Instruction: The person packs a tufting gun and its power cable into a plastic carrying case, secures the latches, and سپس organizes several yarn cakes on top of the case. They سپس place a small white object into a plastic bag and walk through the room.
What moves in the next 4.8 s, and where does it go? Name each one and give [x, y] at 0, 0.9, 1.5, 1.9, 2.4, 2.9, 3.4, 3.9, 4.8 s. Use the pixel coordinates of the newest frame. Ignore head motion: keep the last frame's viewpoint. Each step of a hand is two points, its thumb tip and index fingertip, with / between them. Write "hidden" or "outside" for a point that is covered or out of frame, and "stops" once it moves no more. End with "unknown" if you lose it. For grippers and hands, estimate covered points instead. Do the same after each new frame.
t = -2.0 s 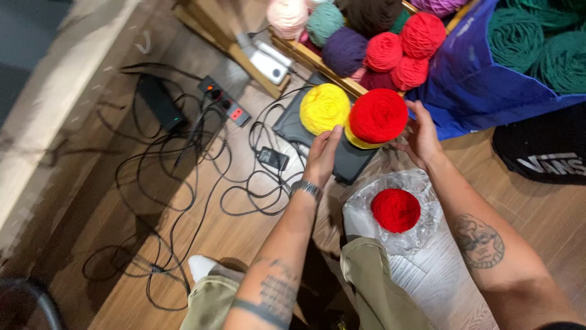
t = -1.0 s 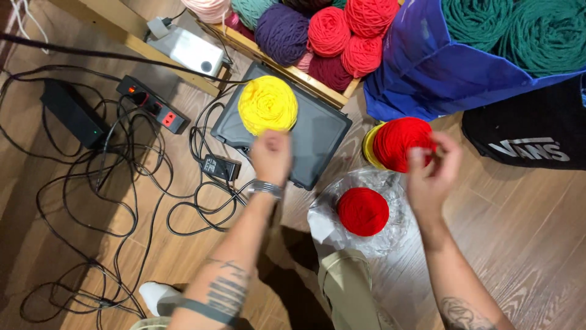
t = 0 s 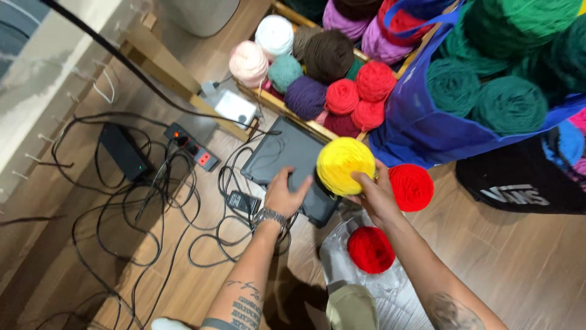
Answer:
yellow yarn cake: [345, 166] [366, 43] [360, 20] [360, 20] [360, 20] [360, 20] [360, 20] hidden hidden
dark gray plastic carrying case: [295, 168] [295, 168] [303, 163] [303, 160] [297, 163] [310, 210] [284, 248] [300, 253] [310, 256]
left hand: [311, 180]/[293, 170] [302, 223]/[296, 202] [291, 218]/[294, 201] [262, 216]/[256, 190] [248, 248]/[231, 227] [286, 231]/[270, 209] [300, 259]/[298, 211] [287, 276]/[274, 235] [255, 279]/[243, 251]
right hand: [353, 170]/[370, 158] [370, 47]/[373, 58] [301, 216]/[296, 195] [307, 209]/[308, 197] [309, 194]/[310, 182] [360, 276]/[362, 265] unknown

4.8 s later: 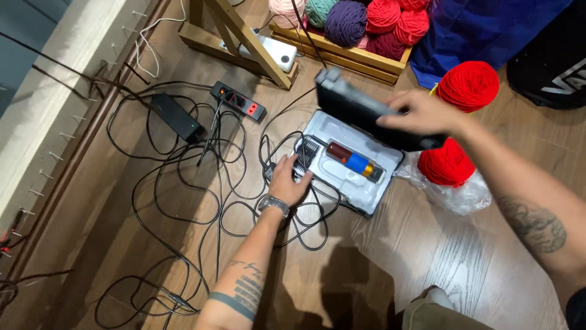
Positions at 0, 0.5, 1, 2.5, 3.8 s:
dark gray plastic carrying case: [361, 136] [365, 137] [349, 146] [343, 147] [343, 147]
blue and maroon electric trimmer: [353, 161] [353, 161] [353, 161] [333, 175] [333, 178]
black power cable with dial controller: [295, 200] [294, 210] [276, 224] [282, 224] [284, 216]
left hand: [310, 174]/[296, 156] [293, 197]/[276, 183] [260, 212]/[264, 203] [267, 212]/[273, 206] [311, 191]/[304, 180]
right hand: [385, 126]/[387, 124] [426, 97]/[435, 77] [402, 101]/[408, 78] [346, 172]/[351, 167] [338, 180]/[340, 171]

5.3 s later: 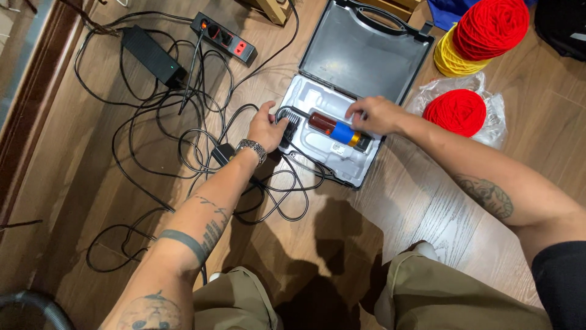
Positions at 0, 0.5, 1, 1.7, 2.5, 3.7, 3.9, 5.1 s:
blue and maroon electric trimmer: [340, 132] [341, 132] [360, 101] [331, 93] [351, 107] [335, 113] stops
black power cable with dial controller: [275, 174] [278, 173] [287, 166] [299, 176] [293, 172] [299, 163] [300, 164] [284, 169]
left hand: [287, 121]/[273, 105] [281, 123]/[281, 115] [310, 97]/[309, 93] [348, 125]/[344, 115] [314, 154]/[311, 154] [320, 147]/[314, 143] [308, 140]/[306, 140] [264, 160]/[260, 149]
right hand: [354, 129]/[348, 120] [345, 144]/[346, 127] [364, 119]/[360, 93] [340, 117]/[344, 101] [362, 125]/[364, 104] [376, 140]/[375, 138] [377, 140]/[373, 136] [365, 155]/[361, 149]

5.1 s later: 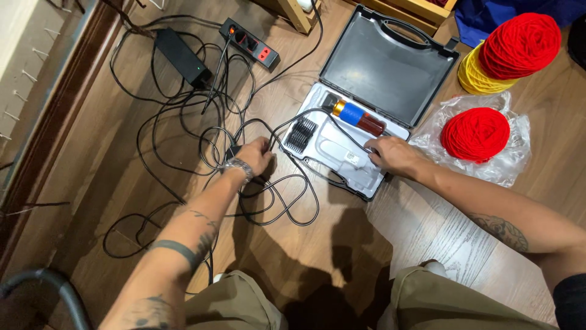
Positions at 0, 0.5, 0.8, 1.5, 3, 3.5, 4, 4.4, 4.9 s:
black power cable with dial controller: [291, 165] [310, 169] [317, 163] [301, 168] [334, 181] [341, 184] [340, 180] [331, 171] [332, 169]
left hand: [271, 155]/[269, 145] [334, 166]/[333, 174] [342, 142]/[338, 146] [270, 176]/[263, 133] [307, 147]/[325, 127] [318, 137]/[322, 140] [335, 148]/[331, 141] [322, 148]/[321, 160] [304, 140]/[306, 134]
right hand: [373, 155]/[369, 149] [362, 155]/[359, 150] [344, 143]/[338, 142] [356, 134]/[349, 129] [369, 149]/[370, 143] [387, 200]/[375, 183] [376, 181]/[372, 172] [365, 161]/[364, 157] [367, 155]/[361, 144]

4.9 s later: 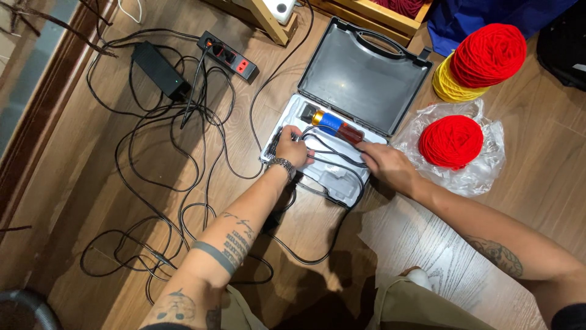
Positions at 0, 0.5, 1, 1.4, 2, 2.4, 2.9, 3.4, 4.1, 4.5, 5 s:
black power cable with dial controller: [328, 171] [325, 169] [326, 169] [336, 169] [326, 161] [321, 161] [319, 164] [317, 164] [327, 168] [338, 174] [350, 183]
left hand: [300, 142]/[302, 136] [299, 153]/[308, 148] [309, 152]/[304, 145] [309, 140]/[309, 139] [328, 185]/[313, 182] [309, 157]/[301, 157] [319, 156]/[321, 139] [305, 155]/[307, 154] [309, 150]/[307, 154] [318, 156]/[314, 150] [340, 178]/[327, 169]
right hand: [362, 156]/[356, 145] [362, 166]/[352, 152] [360, 164]/[352, 154] [381, 191]/[369, 186] [368, 147]/[371, 141] [356, 158]/[355, 157] [351, 171]/[351, 161] [352, 174]/[353, 160] [322, 208]/[324, 204] [362, 162]/[365, 166] [366, 156]/[356, 144]

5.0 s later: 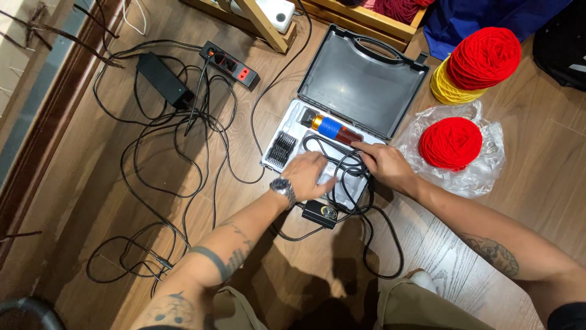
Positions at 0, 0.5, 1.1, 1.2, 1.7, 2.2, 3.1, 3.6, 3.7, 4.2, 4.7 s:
black power cable with dial controller: [348, 183] [343, 179] [332, 178] [331, 177] [321, 182] [313, 174] [319, 163] [326, 166] [325, 166] [325, 169] [322, 165]
left hand: [337, 179]/[324, 169] [326, 181]/[327, 185] [308, 153]/[304, 152] [319, 163]/[310, 168] [278, 207]/[278, 203] [214, 223]/[221, 221] [289, 152]/[291, 149] [311, 208]/[315, 210] [308, 205]/[311, 207] [318, 179]/[323, 177] [309, 153]/[311, 144]
right hand: [362, 155]/[353, 144] [364, 162]/[348, 146] [353, 166]/[345, 150] [356, 165]/[348, 150] [362, 165]/[349, 143] [360, 159]/[348, 141] [357, 155]/[349, 144] [360, 149]/[356, 141] [360, 148]/[359, 141] [360, 154]/[358, 149] [356, 159]/[354, 142]

